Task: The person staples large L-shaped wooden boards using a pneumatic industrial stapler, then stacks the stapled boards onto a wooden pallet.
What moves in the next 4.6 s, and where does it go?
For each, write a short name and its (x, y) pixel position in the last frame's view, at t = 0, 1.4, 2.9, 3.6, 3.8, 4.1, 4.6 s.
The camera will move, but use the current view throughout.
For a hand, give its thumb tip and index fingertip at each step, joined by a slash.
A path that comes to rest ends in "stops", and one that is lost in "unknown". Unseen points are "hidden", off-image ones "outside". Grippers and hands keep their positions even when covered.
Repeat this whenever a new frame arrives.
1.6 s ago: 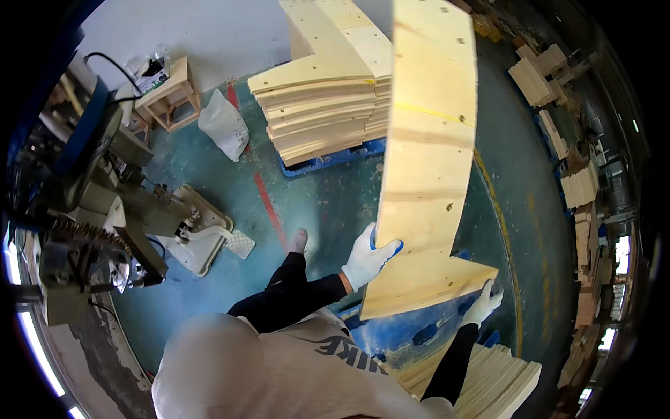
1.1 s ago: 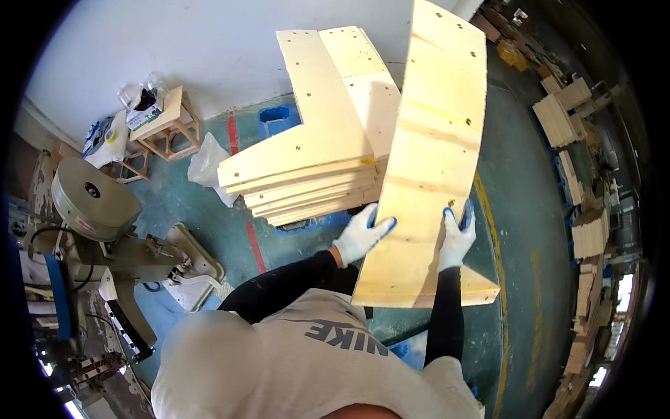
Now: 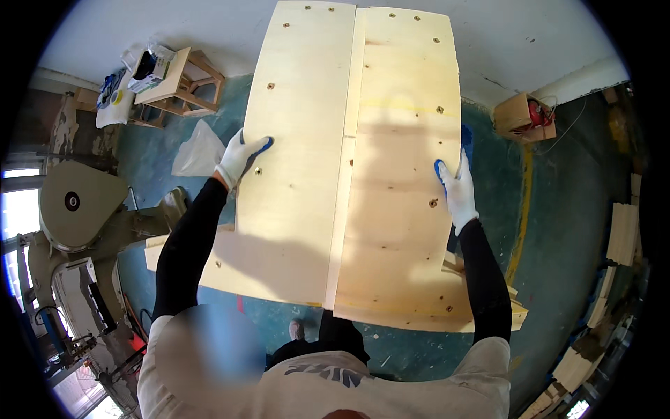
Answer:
L-shaped plywood board with yellow streak: (398, 173) (422, 125) stops
left hand: (266, 138)/(265, 126) (204, 392)/(201, 393) outside outside outside outside outside
right hand: (441, 165)/(455, 145) (201, 310)/(201, 297) outside (218, 418)/(221, 417) outside (205, 402)/(194, 402) (146, 361)/(147, 362)

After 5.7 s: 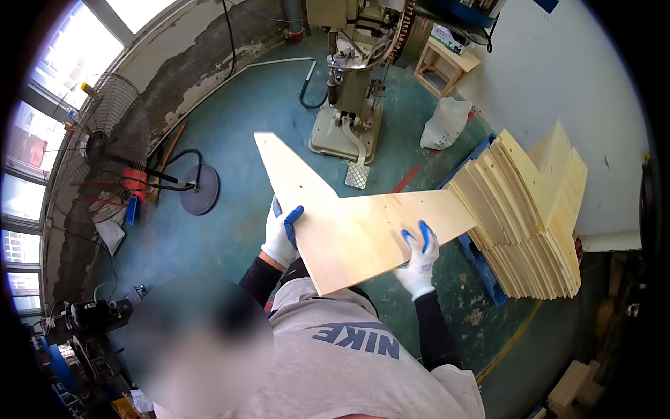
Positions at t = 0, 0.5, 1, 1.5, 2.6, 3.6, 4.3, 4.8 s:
L-shaped plywood board: (372, 230) (334, 213) (362, 247) (379, 242) (392, 221) (375, 240) (386, 229) (390, 150)
left hand: (303, 208)/(298, 187) (244, 178)/(251, 156) (277, 178)/(279, 150) (298, 164)/(291, 143) (308, 142)/(304, 124) (352, 163)/(335, 158) (289, 191)/(284, 166) (303, 105)/(304, 91)
right hand: (395, 260)/(413, 234) (427, 237)/(420, 226) (441, 307)/(437, 291) (458, 290)/(450, 274) (470, 272)/(460, 259) (452, 287)/(441, 273) (461, 280)/(452, 265) (467, 202)/(459, 193)

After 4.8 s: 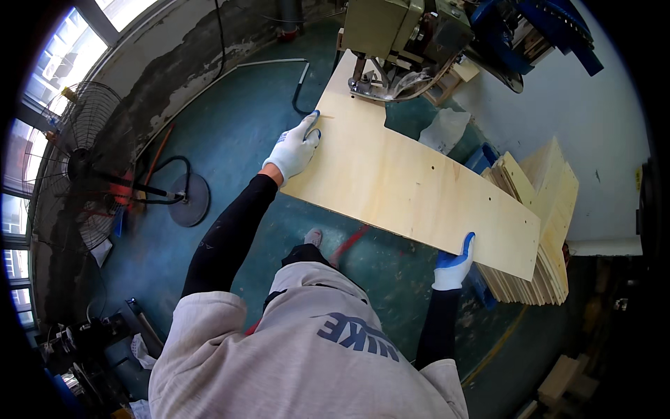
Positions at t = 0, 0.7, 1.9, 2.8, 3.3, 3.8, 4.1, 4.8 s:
L-shaped plywood board: (406, 189) (404, 184) (316, 125) (326, 123) (324, 116) (236, 108) (256, 97) (267, 98)
left hand: (314, 135)/(313, 116) (310, 140)/(309, 121) (240, 90)/(239, 77) (256, 89)/(255, 76) (253, 81)/(256, 69) (182, 80)/(185, 71) (199, 70)/(202, 60) (212, 69)/(215, 59)
right hand: (474, 237)/(465, 225) (470, 235)/(461, 223) (398, 186)/(392, 174) (405, 180)/(400, 171) (450, 197)/(444, 184) (357, 191)/(354, 178) (371, 177)/(369, 167) (378, 177)/(378, 170)

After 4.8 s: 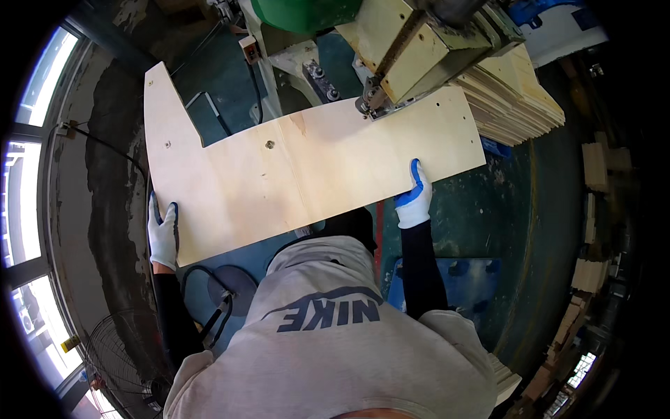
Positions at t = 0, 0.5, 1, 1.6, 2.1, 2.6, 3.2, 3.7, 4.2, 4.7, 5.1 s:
L-shaped plywood board: (267, 181) (264, 182) (199, 231) (211, 220) (215, 222) (218, 225) (212, 224) (194, 240) (194, 232) (185, 217) (183, 215)
left hand: (172, 205)/(159, 191) (168, 205)/(155, 194) (116, 264)/(119, 261) (130, 251)/(134, 252) (137, 260)/(141, 261) (137, 261)/(139, 260) (129, 257)/(133, 258) (125, 285)/(133, 289) (124, 271)/(129, 271) (108, 253)/(113, 254) (112, 260)/(117, 260)
right hand: (420, 165)/(410, 155) (469, 159)/(454, 145) (402, 175)/(386, 165) (413, 158)/(404, 148) (417, 155)/(407, 144) (406, 165)/(391, 155) (408, 163)/(393, 152) (374, 158)/(360, 147) (372, 162)/(359, 152) (365, 163)/(353, 158) (357, 139)/(345, 139)

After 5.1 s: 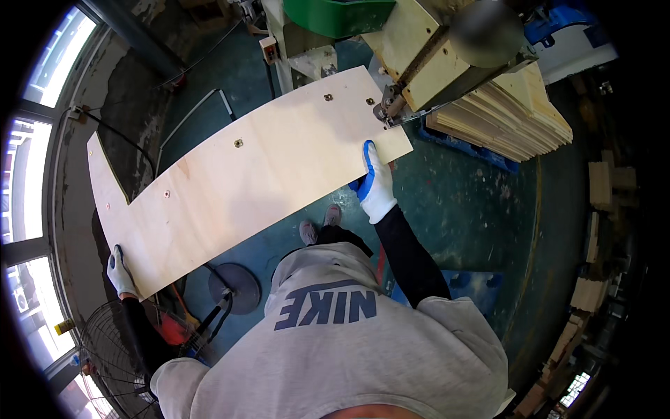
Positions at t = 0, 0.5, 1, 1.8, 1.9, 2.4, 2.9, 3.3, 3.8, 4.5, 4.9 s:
L-shaped plywood board: (193, 207) (193, 203) (194, 206) (476, 226) (501, 221) (549, 150) (528, 78) (503, 70) (502, 66) hidden hidden
L-shaped plywood board: hidden hidden hidden hidden hidden hidden hidden hidden hidden (517, 397) (499, 415)
left hand: (116, 247)/(120, 248) (115, 241)/(120, 241) (116, 256)/(122, 256) (388, 245)/(381, 248) (443, 242)/(432, 246) (532, 142)/(522, 120) (523, 78)/(515, 65) (500, 61)/(483, 49) (499, 59)/(485, 48) (466, 340)/(460, 359) (437, 407)/(439, 418)
right hand: (372, 144)/(359, 143) (366, 139)/(358, 138) (372, 139)/(357, 134) (511, 229)/(513, 220) (514, 238)/(516, 228) (563, 164)/(560, 155) (538, 82)/(534, 77) (543, 84)/(545, 83) (530, 81)/(531, 73) (499, 147)/(492, 146) (489, 205)/(483, 206)

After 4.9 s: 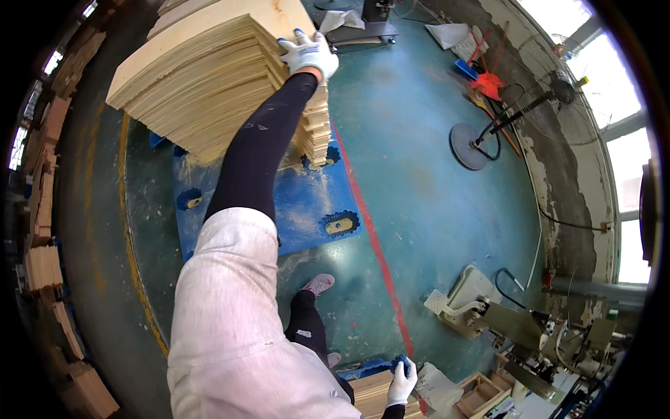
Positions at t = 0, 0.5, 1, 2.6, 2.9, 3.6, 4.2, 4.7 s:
L-shaped plywood board: (204, 21) (186, 31) (205, 183) outside outside (515, 358) stops
left hand: (335, 54)/(314, 33) (290, 100)/(285, 78) (368, 333)/(354, 305) outside (514, 326)/(518, 321) (559, 277)/(563, 278) (562, 292)/(565, 294) (560, 291)/(563, 295)
right hand: (400, 363)/(402, 357) (376, 243)/(373, 234) (332, 224)/(322, 209) (450, 397)/(431, 414) outside (469, 380)/(471, 378) stops

